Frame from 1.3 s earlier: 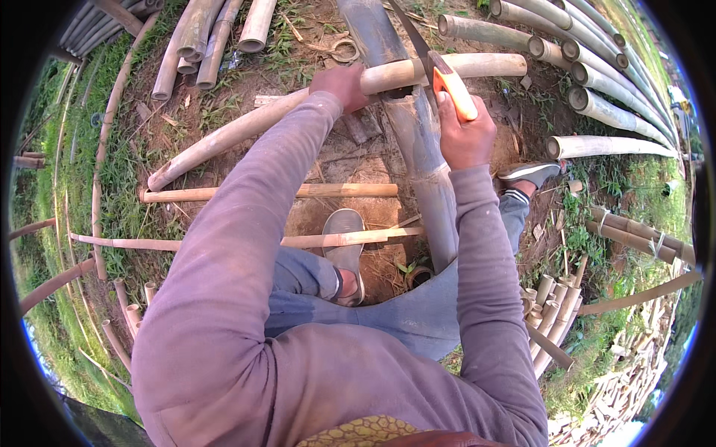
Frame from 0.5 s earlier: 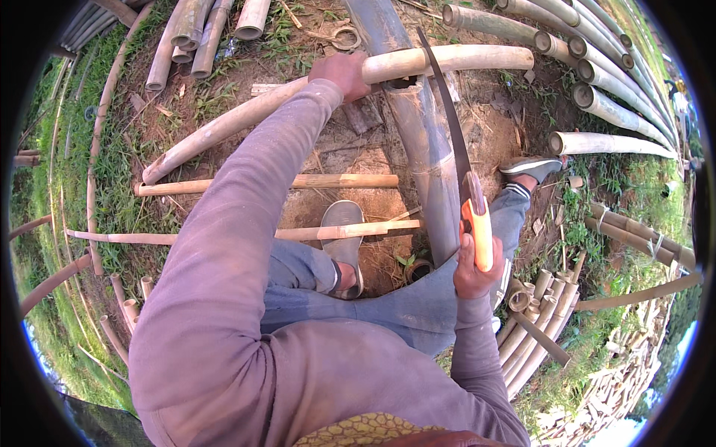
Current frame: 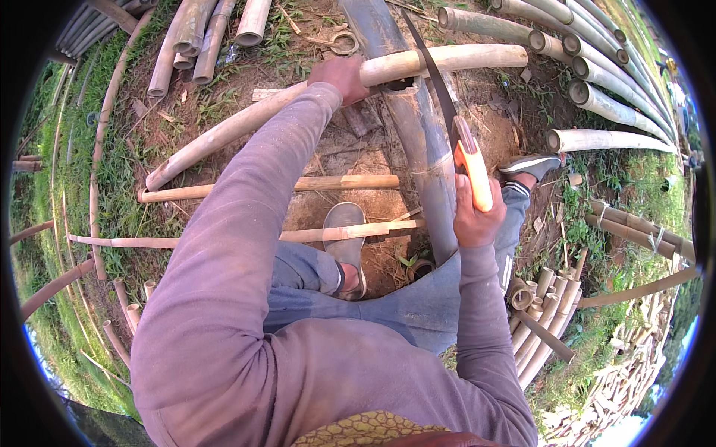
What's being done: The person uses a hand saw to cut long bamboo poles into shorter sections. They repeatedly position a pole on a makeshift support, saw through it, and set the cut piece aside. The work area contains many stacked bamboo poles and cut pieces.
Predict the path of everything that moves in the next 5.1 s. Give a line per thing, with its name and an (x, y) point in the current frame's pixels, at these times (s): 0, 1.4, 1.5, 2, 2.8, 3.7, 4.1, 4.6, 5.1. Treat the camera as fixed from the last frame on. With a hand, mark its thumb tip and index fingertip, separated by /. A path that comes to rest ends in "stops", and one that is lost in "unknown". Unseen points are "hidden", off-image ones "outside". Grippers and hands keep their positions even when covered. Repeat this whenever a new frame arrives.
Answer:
hand saw with orange handle: (460, 132) (457, 111) (439, 58) (448, 71) (450, 91) (442, 62) (470, 186) (467, 184) (463, 143)
right hand: (458, 178)/(468, 176) (454, 154)/(466, 156) (444, 79)/(458, 87) (453, 104)/(463, 110) (455, 137)/(464, 136) (445, 90)/(459, 96) (462, 229)/(473, 220) (458, 228)/(468, 221) (461, 191)/(471, 184)

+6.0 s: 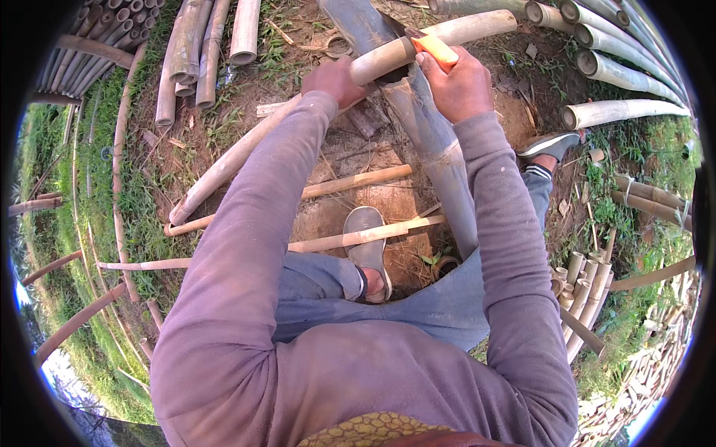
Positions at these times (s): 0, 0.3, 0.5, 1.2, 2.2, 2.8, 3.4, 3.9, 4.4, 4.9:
hand saw with orange handle: (413, 36) (484, 173) (419, 41) (412, 46) (408, 37) (417, 48) (463, 68) (502, 156) (503, 179) (503, 179)
medium-length tan bamboo pole: (288, 111) (284, 116) (288, 111) (283, 111) (284, 110) (275, 116) (274, 115) (302, 142) (460, 269) (488, 335)
short tan bamboo offcut: (468, 28) (462, 30) (469, 29) (461, 27) (464, 31) (442, 58) stops
left hand: (362, 89)/(346, 70) (356, 92)/(343, 72) (362, 88)/(348, 66) (357, 90)/(346, 66) (363, 90)/(346, 68) (354, 92)/(342, 69) (351, 93)/(339, 70) (365, 147)/(357, 111) (438, 300)/(513, 262) (468, 311)/(503, 313)
right hand: (421, 61)/(441, 65) (478, 210)/(489, 206) (427, 65)/(445, 64) (426, 81)/(443, 83) (416, 55)/(432, 59) (434, 75)/(442, 72) (472, 106)/(480, 104) (473, 189)/(506, 168) (486, 290)/(508, 277) (471, 375)/(518, 368)

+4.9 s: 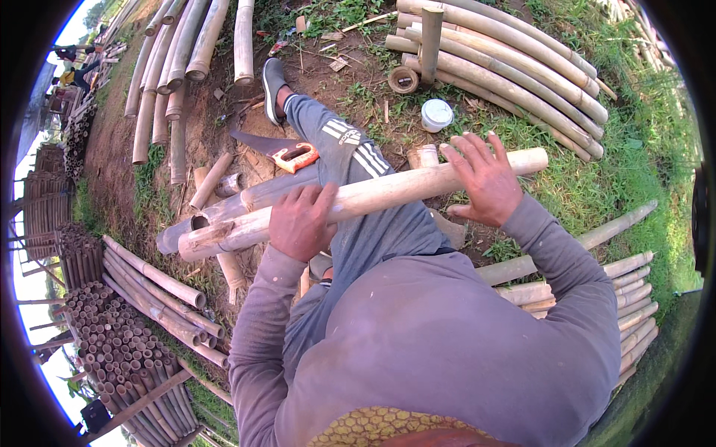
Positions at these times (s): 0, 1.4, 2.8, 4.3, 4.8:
white lidded cup: (436, 115) (435, 118) (383, 64) stops
short thick tan bamboo log: (224, 255) (224, 255) (224, 255) (225, 239) (236, 230)
left hand: (329, 219)/(332, 186) (255, 333)/(247, 334) (198, 208)/(187, 191) (247, 262)/(225, 262) (255, 258)/(234, 254)
right hand: (454, 207)/(446, 147) (437, 135)/(441, 102) (331, 101)/(317, 77) (276, 210)/(254, 180) (291, 209)/(264, 175)

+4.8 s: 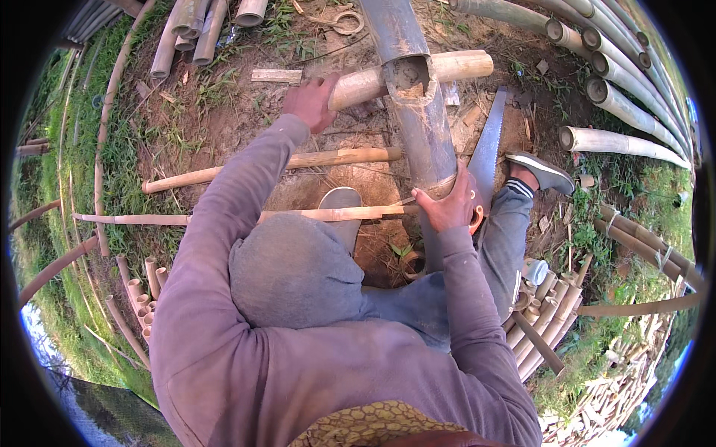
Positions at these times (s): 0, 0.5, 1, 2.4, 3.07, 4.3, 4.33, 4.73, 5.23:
thick gray notched bamboo log: (423, 132) (422, 140) (422, 140) (439, 111) (443, 134) stops
short thick tan bamboo log: (375, 83) (374, 92) (366, 101) (389, 55) (397, 56) stops
long pale bamboo pole: (638, 144) (638, 144) (638, 144) (638, 144) (652, 173) (628, 174) (621, 179) (526, 161) (483, 120)
left hand: (335, 115)/(336, 79) (358, 84)/(333, 68) (347, 83)/(333, 78) (317, 78)/(333, 47) (283, 159)/(285, 154) (422, 173)/(438, 120) (389, 175)/(407, 126) (165, 237)/(171, 184) (179, 173)/(178, 124)
right hand: (416, 192)/(462, 159) (457, 130)/(454, 134) (441, 99)/(436, 104) (459, 152)/(484, 143) (555, 137)/(544, 149) (347, 208)/(356, 186) (375, 199)/(377, 183) (566, 131)/(538, 107) (479, 119)/(458, 114)

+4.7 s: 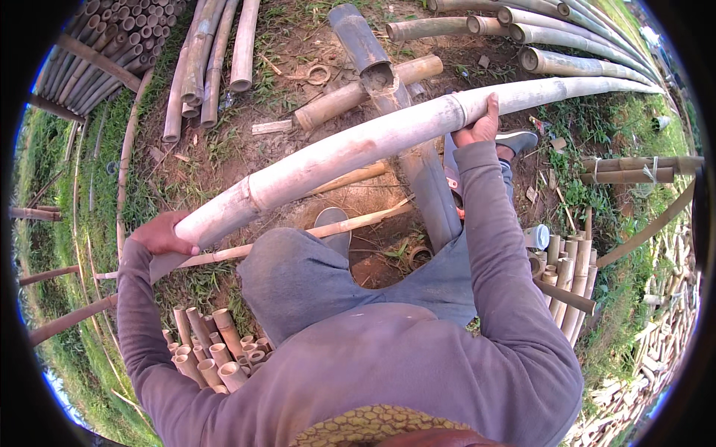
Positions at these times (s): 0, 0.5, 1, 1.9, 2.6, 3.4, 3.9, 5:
hand saw with orange handle: (452, 173) (452, 173) (452, 173) (452, 173) (452, 173) (452, 173) (452, 173) (462, 159)
long pale bamboo pole: (447, 113) (414, 105) (286, 127) (289, 136) (250, 147) (250, 147) (250, 147) (299, 134)
long thin notched bamboo strip: (241, 251) (241, 251) (241, 251) (282, 249) (236, 231) (219, 170) (264, 136) (238, 144)
left hand: (199, 251)/(200, 214) (204, 209)/(200, 169) (185, 185)/(182, 194) (195, 177)/(199, 170) (184, 243)/(189, 249) (167, 186)/(167, 190) (238, 143)/(213, 120) (293, 152)/(284, 125)
right hand: (496, 93)/(472, 87) (422, 111)/(411, 117) (351, 89)/(349, 97) (366, 228)/(368, 215) (398, 201)/(396, 185) (376, 149)/(372, 142) (372, 101)/(367, 85) (458, 180)/(465, 183)

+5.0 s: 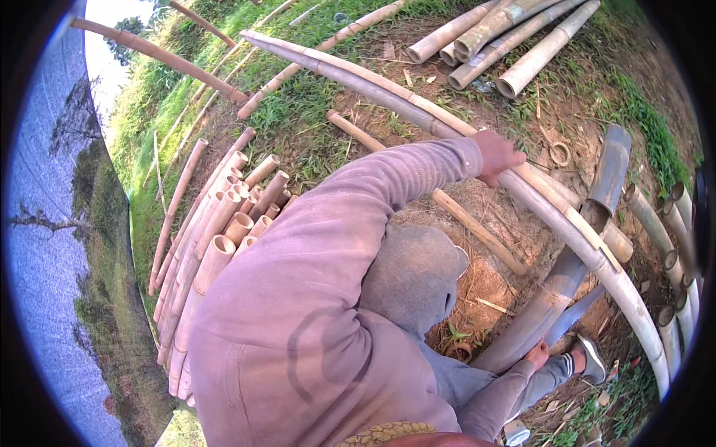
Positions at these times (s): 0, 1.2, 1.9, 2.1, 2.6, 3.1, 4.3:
hand saw with orange handle: (559, 329) (547, 331) (552, 330) (552, 327) (560, 372) (503, 397) (503, 381)
long pale bamboo pole: (515, 184) (575, 232) (568, 222) (564, 222) (567, 223) (564, 219) (562, 217)
long thin notched bamboo strip: (453, 121) (511, 155) (509, 151) (504, 152) (510, 152) stops
left hand: (496, 189)/(512, 163) (484, 172)/(506, 148) (486, 172)/(506, 148) (485, 174)/(506, 148) (487, 173)/(506, 149) (490, 171)/(513, 147) (489, 171)/(513, 146)
right hand: (540, 337)/(539, 344) (536, 321)/(532, 326) (533, 327)/(536, 330) (522, 334)/(527, 330) (528, 385)/(536, 389) (461, 421)/(475, 420) (472, 398)/(478, 397)

